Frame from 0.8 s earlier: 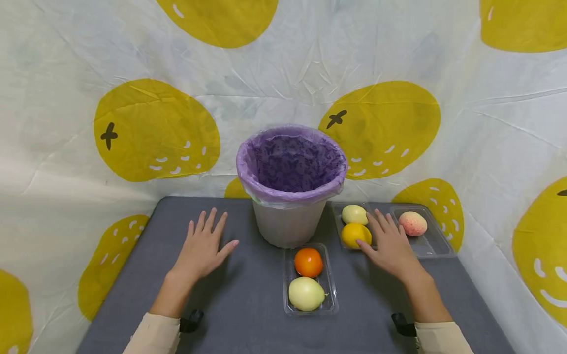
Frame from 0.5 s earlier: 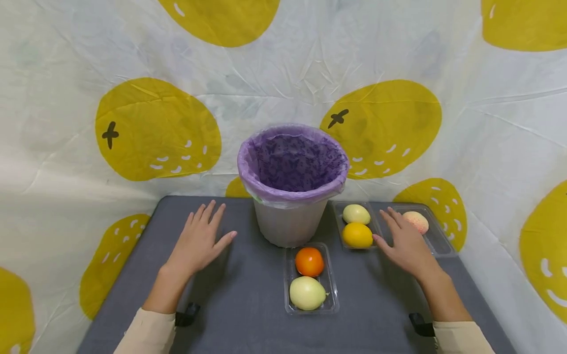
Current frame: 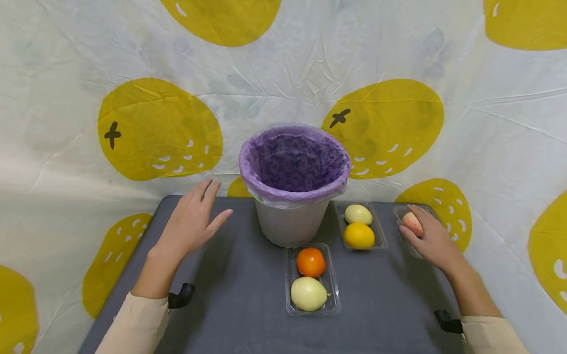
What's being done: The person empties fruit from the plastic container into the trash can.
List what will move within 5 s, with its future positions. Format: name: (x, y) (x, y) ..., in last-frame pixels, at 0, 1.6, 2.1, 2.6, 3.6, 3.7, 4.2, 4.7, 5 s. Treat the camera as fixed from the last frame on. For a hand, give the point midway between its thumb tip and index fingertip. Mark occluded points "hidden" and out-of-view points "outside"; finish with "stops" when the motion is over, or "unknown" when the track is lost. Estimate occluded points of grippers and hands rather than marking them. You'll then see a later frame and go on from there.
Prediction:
clear plastic tray: (420, 232) (420, 232) (420, 232) (422, 230) (420, 231) (420, 230) (420, 228) (419, 213) (415, 202)
pink peach: (412, 223) (412, 223) (412, 223) (412, 223) (416, 227) (415, 226) (410, 219) (409, 202) (405, 189)
left hand: (229, 197) (250, 147) stops

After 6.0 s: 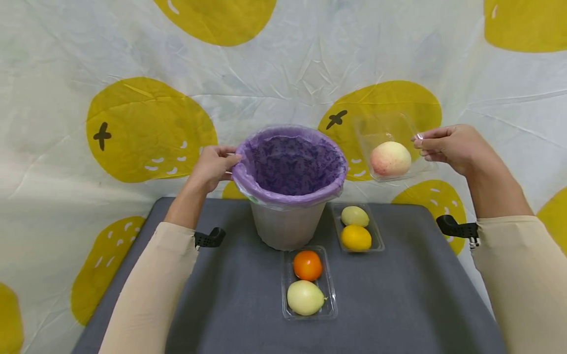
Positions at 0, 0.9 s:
clear plastic tray: (392, 147) (348, 119)
pink peach: (391, 159) (345, 133)
right hand: (420, 140) (376, 116)

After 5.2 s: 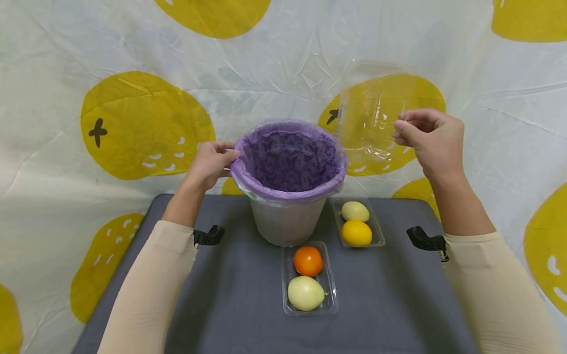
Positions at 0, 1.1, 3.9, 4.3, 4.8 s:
clear plastic tray: (376, 113) (430, 186) hidden (425, 230) (425, 230)
right hand: (403, 122) (458, 187) unknown

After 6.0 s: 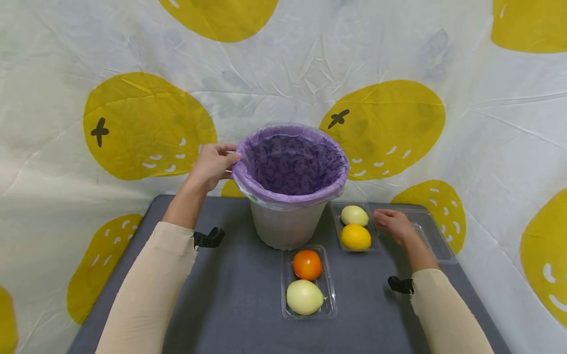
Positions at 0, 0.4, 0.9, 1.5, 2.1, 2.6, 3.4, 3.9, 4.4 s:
clear plastic tray: (357, 227) (357, 227) (357, 227) (356, 230) (362, 230) (365, 213) (379, 172) (383, 147) (364, 124)
pale green pear: (354, 216) (354, 216) (354, 216) (354, 218) (359, 217) (363, 201) (380, 158) (383, 134) (365, 110)
yellow lemon: (356, 238) (356, 238) (356, 238) (355, 241) (359, 240) (361, 224) (376, 184) (381, 162) (361, 141)
right hand: (381, 213) (377, 221) (377, 224) (377, 225) (380, 224) (388, 209) (408, 167) (414, 141) (397, 117)

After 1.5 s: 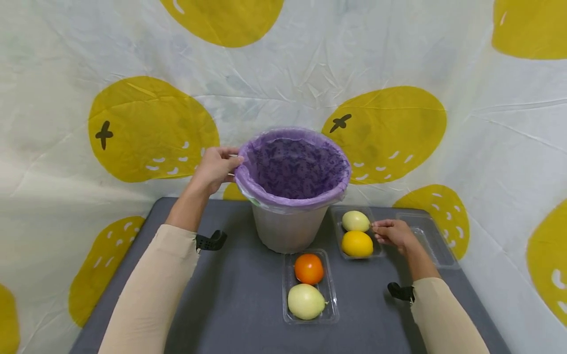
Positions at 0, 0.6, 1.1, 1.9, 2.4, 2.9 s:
clear plastic tray: (358, 233) (363, 233) (367, 217) (381, 176) (385, 151) (366, 128)
pale green pear: (355, 221) (360, 221) (365, 204) (382, 161) (385, 138) (367, 115)
yellow lemon: (357, 245) (360, 243) (363, 228) (378, 188) (383, 166) (363, 146)
right hand: (379, 228) (382, 227) (390, 212) (409, 171) (416, 145) (399, 122)

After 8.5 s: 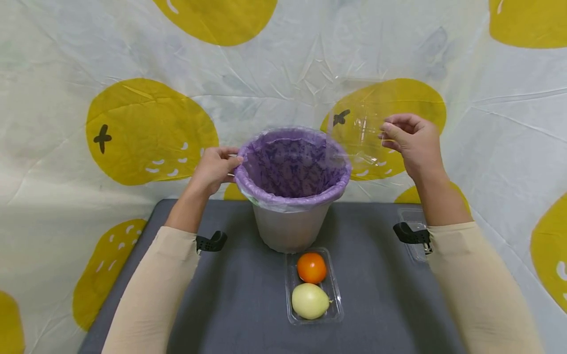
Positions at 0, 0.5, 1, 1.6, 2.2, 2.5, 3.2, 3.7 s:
clear plastic tray: hidden (387, 140) (394, 176) (378, 215) (371, 231) (369, 233) (365, 234) (365, 234)

